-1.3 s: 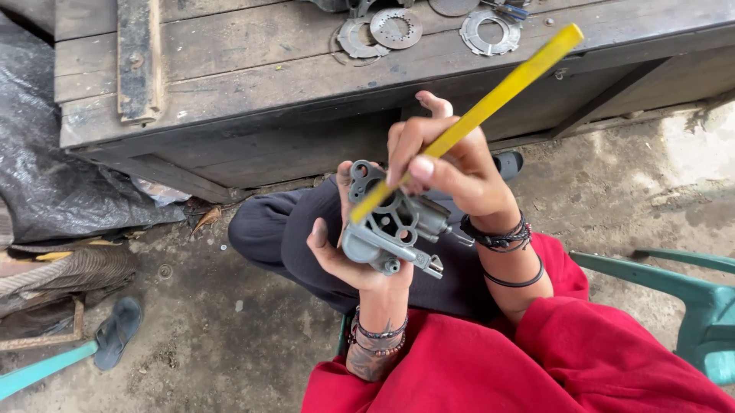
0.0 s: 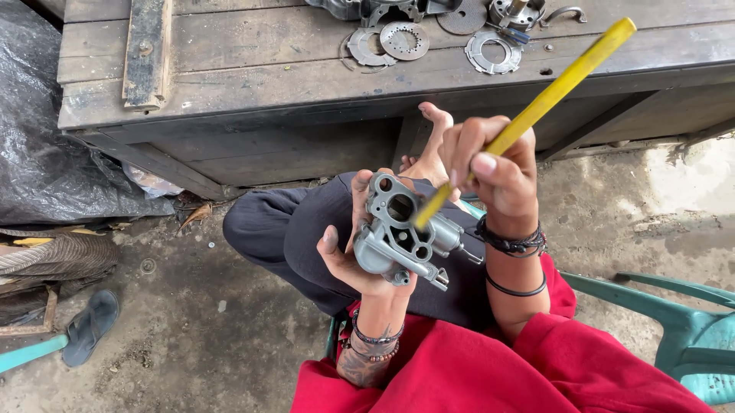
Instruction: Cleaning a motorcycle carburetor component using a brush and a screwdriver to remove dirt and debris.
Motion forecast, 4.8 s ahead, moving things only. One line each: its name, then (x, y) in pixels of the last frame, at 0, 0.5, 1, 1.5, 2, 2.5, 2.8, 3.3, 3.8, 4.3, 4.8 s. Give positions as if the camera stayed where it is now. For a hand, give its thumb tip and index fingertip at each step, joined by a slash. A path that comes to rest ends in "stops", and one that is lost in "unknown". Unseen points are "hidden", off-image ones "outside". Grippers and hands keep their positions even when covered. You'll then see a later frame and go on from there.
long yellow-handled brush: (524, 123) (507, 139) (504, 141) (499, 146) (534, 134) (512, 135) (511, 127) (497, 140) (499, 142) (498, 141) (506, 139)
right hand: (473, 169)/(452, 187) (466, 194)/(448, 209) (458, 185)/(433, 204) (448, 180)/(420, 195) (471, 164)/(443, 174) (467, 164)/(438, 177) (471, 155)/(442, 173) (458, 169)/(431, 187) (463, 177)/(436, 192) (465, 177)/(440, 196) (467, 190)/(446, 205)

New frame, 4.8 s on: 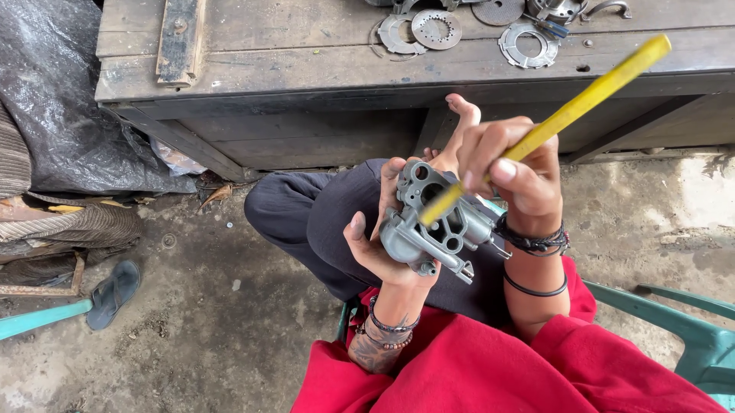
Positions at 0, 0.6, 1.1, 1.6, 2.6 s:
long yellow-handled brush: (543, 131) (541, 143) (547, 141) (563, 124) (604, 231)
right hand: (497, 181)/(473, 196) (491, 195)/(468, 207) (500, 200)/(480, 215) (515, 180)/(496, 199) (515, 233)/(495, 234)

